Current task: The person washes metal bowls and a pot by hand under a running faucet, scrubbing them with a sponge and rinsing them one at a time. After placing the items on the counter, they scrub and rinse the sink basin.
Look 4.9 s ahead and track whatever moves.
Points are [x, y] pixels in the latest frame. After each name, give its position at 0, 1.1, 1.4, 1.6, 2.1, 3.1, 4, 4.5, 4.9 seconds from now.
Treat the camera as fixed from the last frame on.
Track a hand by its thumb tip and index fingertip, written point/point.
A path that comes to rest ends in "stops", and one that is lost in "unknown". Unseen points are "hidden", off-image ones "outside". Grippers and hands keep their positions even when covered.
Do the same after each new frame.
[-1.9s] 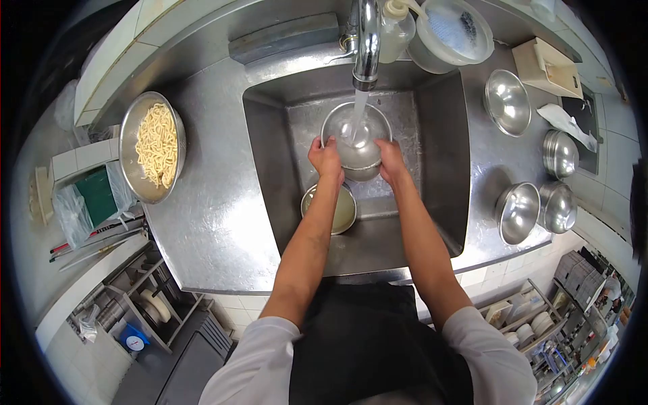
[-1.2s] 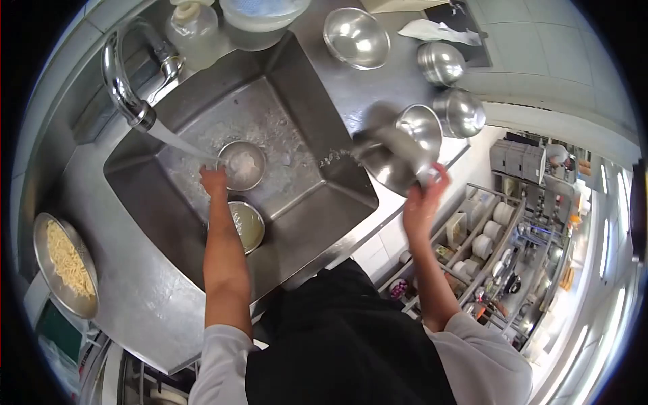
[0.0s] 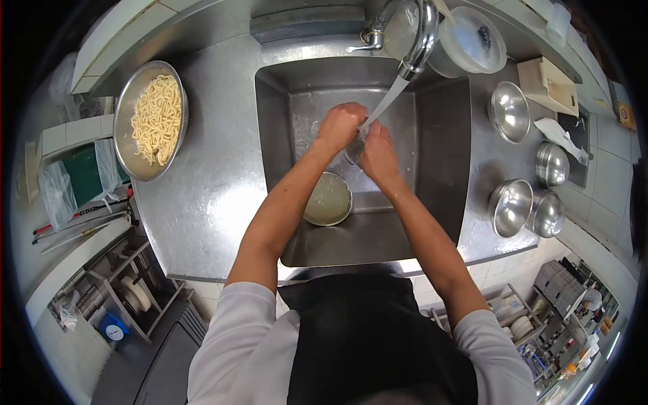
steel mixing bowl: [355, 147] [334, 130] [403, 152] [487, 178] [515, 214] stops
straight-sided steel pot: [326, 198] [326, 198] [326, 198] [326, 198] [325, 197] [376, 175] [346, 134] [339, 133] [363, 125]
blue and green sponge: [471, 42] [471, 42] [471, 42] [471, 42] [471, 42] [471, 42] [471, 42] [472, 40] [469, 22]
left hand: [356, 120]/[358, 116] [320, 142]/[313, 144] [363, 116]/[366, 120] [352, 136]/[348, 134] [342, 204]/[336, 204] [349, 170]/[350, 179] [353, 123]/[355, 118] [331, 150]/[320, 152] [345, 140]/[330, 115]
right hand: [371, 142]/[373, 122] [350, 151]/[350, 138] [427, 172]/[430, 146] [500, 208]/[518, 186] [520, 255]/[518, 250] [416, 246]/[415, 245] [414, 245]/[413, 245] [472, 35]/[486, 42] [465, 29]/[480, 24]

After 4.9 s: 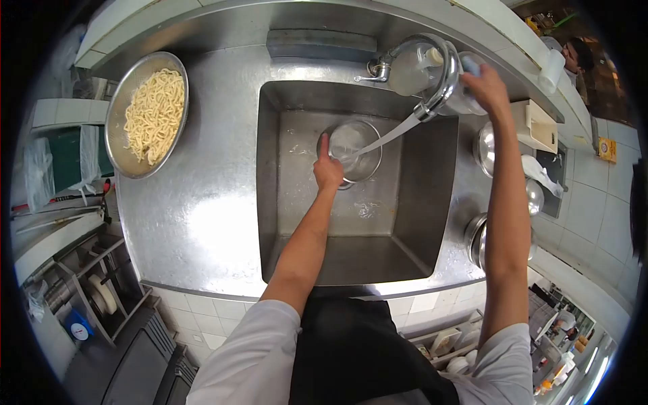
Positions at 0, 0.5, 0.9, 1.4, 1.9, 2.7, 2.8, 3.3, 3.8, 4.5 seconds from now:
straight-sided steel pot: [353, 151] [333, 215] [230, 283] [222, 280] [275, 235] [275, 209] [274, 208] [270, 215] [268, 217] [237, 195]
blue and green sponge: [471, 67] [361, 224] [260, 236] [263, 219] [265, 194] hidden hidden hidden hidden hidden
left hand: [334, 164]/[323, 138] [297, 213]/[301, 177] [219, 259]/[205, 239] [226, 235]/[207, 222] [245, 211]/[251, 182] [243, 185]/[247, 160] [239, 183]/[243, 158] [237, 208]/[238, 177] [235, 206]/[234, 178] [217, 181]/[215, 164]
right hand: [466, 73]/[479, 69] [374, 216]/[365, 209] [255, 242]/[253, 226] [257, 233]/[256, 219] [251, 210]/[245, 200] [235, 217]/[229, 204] [216, 209]/[212, 191] [219, 208]/[217, 187] [215, 216]/[219, 199] [228, 189]/[228, 185]

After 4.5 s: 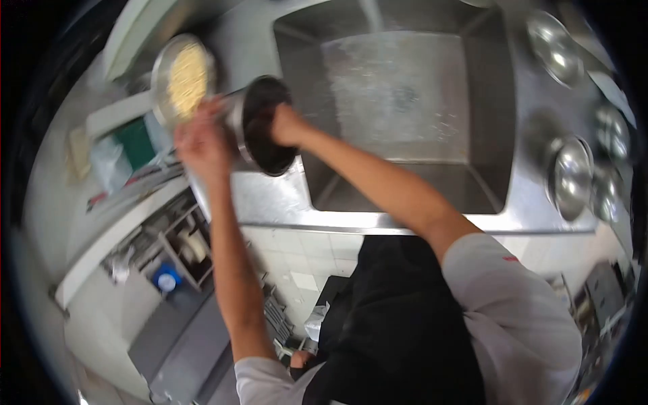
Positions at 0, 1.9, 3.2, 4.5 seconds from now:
straight-sided steel pot: [258, 125] [260, 146] [246, 158] [371, 153]
blue and green sponge: hidden hidden [258, 137] [385, 103]
left hand: [208, 114]/[214, 102] [249, 153]/[236, 117] [214, 170]/[207, 141] [331, 158]/[343, 142]
right hand: [254, 122]/[258, 119] [256, 153]/[246, 147] [265, 151]/[256, 147] [386, 114]/[378, 92]

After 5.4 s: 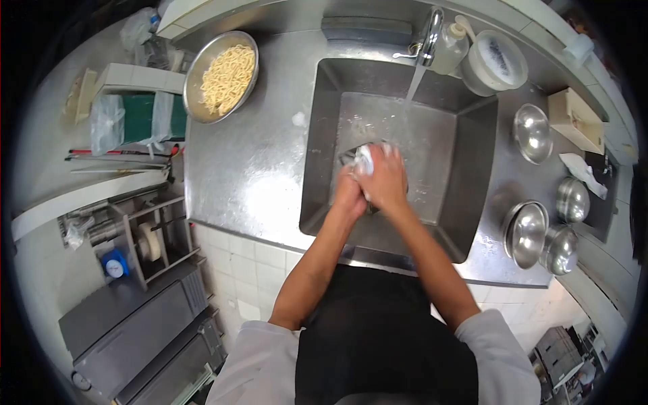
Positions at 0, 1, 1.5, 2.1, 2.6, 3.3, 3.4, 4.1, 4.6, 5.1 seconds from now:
straight-sided steel pot: [373, 176] [386, 175] [399, 129] [396, 135] [406, 128] [375, 135] [370, 131] [399, 151] [400, 166] [411, 138]
blue and green sponge: [364, 160] [420, 161] [513, 64] [497, 64] stops
left hand: [366, 166]/[374, 159] [365, 139]/[358, 157] [414, 114]/[407, 111] [391, 124]/[393, 124] [394, 120]/[400, 117] [349, 144]/[361, 136] [345, 147]/[354, 140] [395, 117]/[393, 124] [378, 171]/[384, 173] [395, 129]/[395, 126]
right hand: [364, 164]/[374, 149] [413, 157]/[414, 151] [504, 58]/[516, 58] [390, 94]/[386, 98] [393, 103]/[394, 101] [376, 101]/[381, 92] [390, 100]/[391, 101] [406, 140]/[406, 141] [421, 169]/[429, 162] [431, 130]/[438, 118]

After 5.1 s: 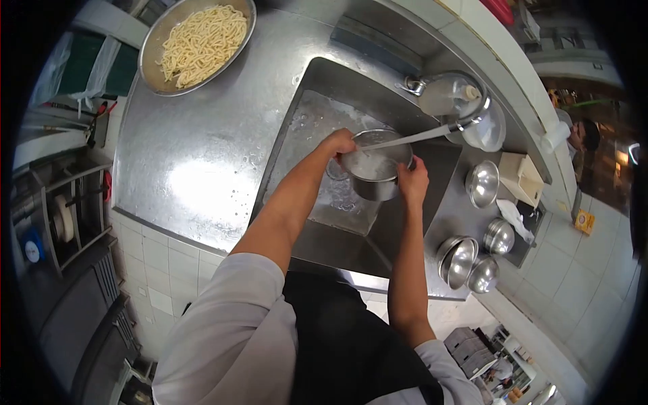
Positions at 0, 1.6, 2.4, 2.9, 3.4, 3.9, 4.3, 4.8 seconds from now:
straight-sided steel pot: [376, 163] [359, 152] [352, 148] [340, 133] [376, 169] [378, 189] [347, 117] [350, 133]
left hand: [360, 148]/[359, 144] [345, 174]/[340, 170] [337, 160]/[337, 158] [369, 177]/[386, 160] [212, 194]/[197, 177] [362, 164]/[357, 149] [318, 150]/[315, 137] [309, 205]/[291, 176]
right hand: [402, 164]/[411, 154] [387, 160]/[390, 155] [388, 148]/[388, 148] [328, 145]/[327, 138] [368, 176]/[363, 169] [379, 206]/[382, 201] [350, 141]/[350, 136] [365, 154]/[369, 145]

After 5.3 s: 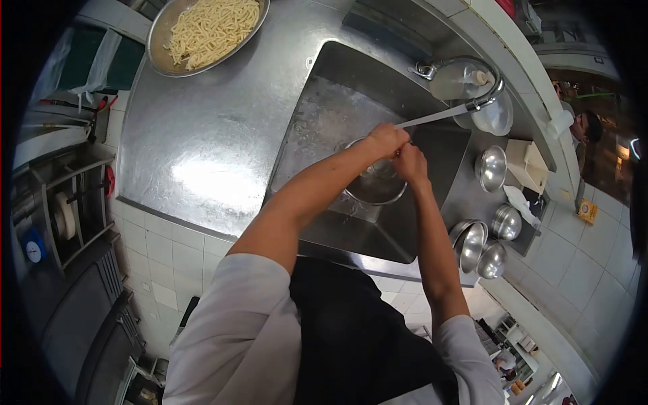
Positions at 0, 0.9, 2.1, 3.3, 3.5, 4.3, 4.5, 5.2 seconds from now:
straight-sided steel pot: [376, 172] [370, 135] [359, 122] [360, 129] [366, 127] [387, 139] [358, 149] [359, 147]
left hand: [390, 144]/[398, 138] [346, 147]/[345, 149] [332, 128]/[330, 128] [371, 137]/[375, 135] [381, 138]/[386, 136] [364, 143]/[364, 119] [337, 151]/[334, 134] [249, 244]/[249, 233]
right hand: [404, 157]/[396, 142] [365, 116]/[367, 117] [380, 145]/[385, 132] [413, 112]/[405, 102] [408, 134]/[411, 118] [393, 156]/[392, 148] [376, 171]/[380, 156] [358, 169]/[348, 163]

